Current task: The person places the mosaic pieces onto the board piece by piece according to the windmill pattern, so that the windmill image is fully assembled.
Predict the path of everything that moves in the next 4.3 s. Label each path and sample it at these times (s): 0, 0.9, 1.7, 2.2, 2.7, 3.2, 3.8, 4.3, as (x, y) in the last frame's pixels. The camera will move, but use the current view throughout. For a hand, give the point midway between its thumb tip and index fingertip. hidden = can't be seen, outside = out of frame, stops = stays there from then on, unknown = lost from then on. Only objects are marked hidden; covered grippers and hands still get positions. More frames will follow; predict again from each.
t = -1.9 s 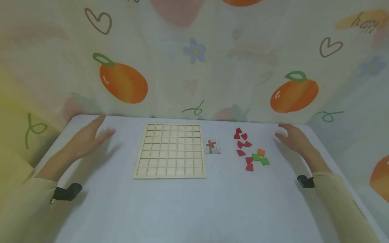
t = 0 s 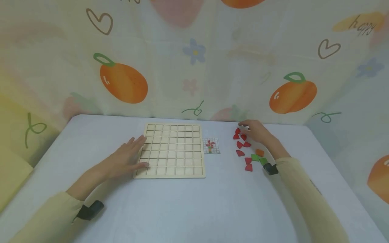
red quarter-circle mosaic piece: (238, 131) (238, 131) (238, 130) (233, 128) (223, 128) (216, 128) (205, 129) (199, 129)
left hand: (144, 151) (147, 158) stops
right hand: (235, 129) (233, 131) (235, 129) (229, 127) (219, 125) (211, 126) (201, 126) (196, 126)

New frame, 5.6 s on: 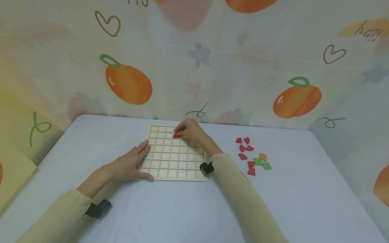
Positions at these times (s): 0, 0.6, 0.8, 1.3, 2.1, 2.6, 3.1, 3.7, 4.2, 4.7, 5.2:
right hand: (172, 133) (172, 134) (173, 132) (187, 126) (211, 131) (226, 135) (239, 141) (247, 147) (246, 147) (246, 144) (243, 140)

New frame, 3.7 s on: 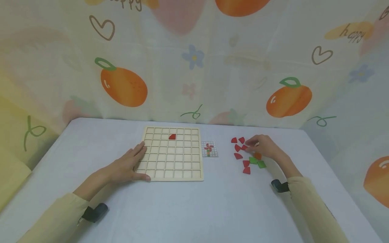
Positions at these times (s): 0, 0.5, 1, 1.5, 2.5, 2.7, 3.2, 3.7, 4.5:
red quarter-circle mosaic piece: (245, 147) (244, 146) (244, 145) (241, 143) (236, 138) (233, 138) (227, 136) (218, 136) (207, 136)
right hand: (242, 146) (241, 147) (241, 144) (238, 140) (230, 137) (228, 136) (222, 136) (212, 134) (202, 136)

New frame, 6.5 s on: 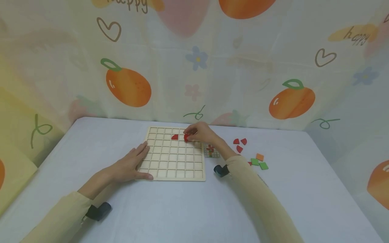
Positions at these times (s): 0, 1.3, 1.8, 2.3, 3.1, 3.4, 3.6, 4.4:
red quarter-circle mosaic piece: (187, 138) (175, 142) stops
right hand: (182, 136) (170, 140) (171, 140) (173, 139) (198, 133) (211, 131) (218, 132) (231, 141)

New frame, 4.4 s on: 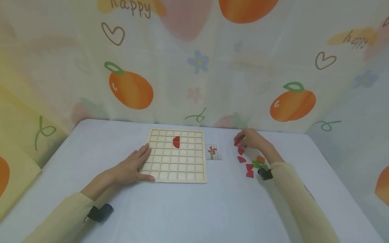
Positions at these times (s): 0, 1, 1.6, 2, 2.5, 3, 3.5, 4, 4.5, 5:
red quarter-circle mosaic piece: (237, 143) (228, 140) (214, 141) (202, 143) (197, 142) (191, 142) (188, 143) (183, 146) stops
right hand: (232, 143) (224, 139) (210, 139) (198, 141) (192, 140) (186, 140) (183, 141) (179, 144) (180, 144) (184, 142)

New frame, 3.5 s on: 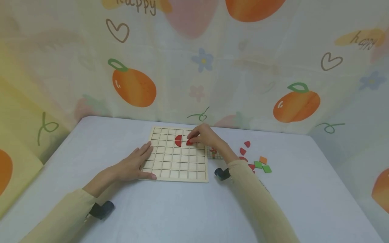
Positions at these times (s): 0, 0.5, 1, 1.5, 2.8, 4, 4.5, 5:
red quarter-circle mosaic piece: (247, 144) (247, 144) (247, 144) (247, 144) hidden (246, 143) (238, 140) (227, 139)
right hand: (185, 140) (181, 143) (182, 143) (186, 141) (230, 136) (241, 141) (234, 138) (222, 138)

